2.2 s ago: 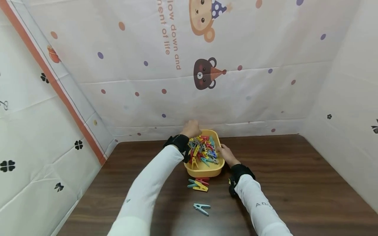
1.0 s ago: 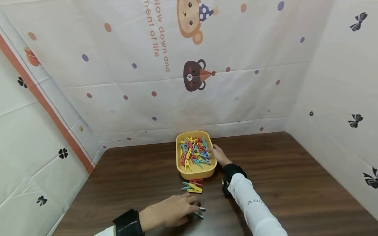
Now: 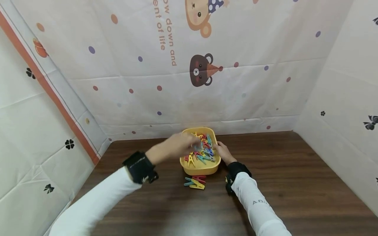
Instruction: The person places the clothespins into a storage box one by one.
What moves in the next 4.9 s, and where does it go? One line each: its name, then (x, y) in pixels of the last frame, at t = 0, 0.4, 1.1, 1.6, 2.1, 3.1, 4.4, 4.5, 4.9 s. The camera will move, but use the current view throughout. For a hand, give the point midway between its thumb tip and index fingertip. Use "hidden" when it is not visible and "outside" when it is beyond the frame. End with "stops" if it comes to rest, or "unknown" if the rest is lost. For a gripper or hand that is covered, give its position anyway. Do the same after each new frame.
pale blue clothespin: (197, 145) (198, 128) hidden hidden hidden hidden hidden hidden hidden
yellow clothespin: (197, 185) (197, 185) (197, 185) (197, 185) (197, 185) (200, 187) (199, 197) (201, 196) (204, 127)
left hand: (199, 153) (197, 131) (194, 143) (192, 200) (190, 200) (197, 192) (202, 200) (205, 197) (206, 125)

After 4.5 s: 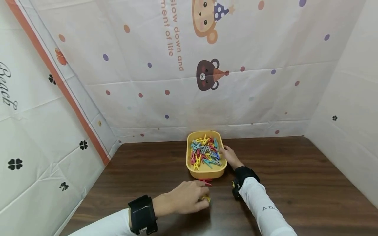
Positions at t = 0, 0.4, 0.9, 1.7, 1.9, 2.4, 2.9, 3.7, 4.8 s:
yellow clothespin: (207, 198) (210, 130) (208, 139) hidden hidden hidden hidden hidden hidden
teal clothespin: (187, 190) (187, 190) (187, 190) (187, 190) (187, 190) (178, 203) (176, 199) (205, 125) hidden
left hand: (210, 199) (212, 128) (205, 141) (195, 193) (188, 217) (185, 211) (180, 199) (205, 131) (219, 213)

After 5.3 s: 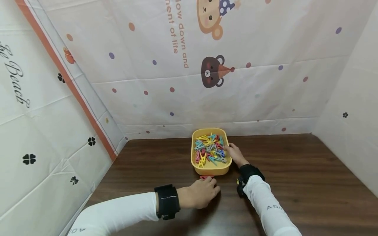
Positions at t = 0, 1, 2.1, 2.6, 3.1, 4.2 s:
left hand: (216, 199) (204, 197) (208, 125) (208, 139) (194, 138) unknown

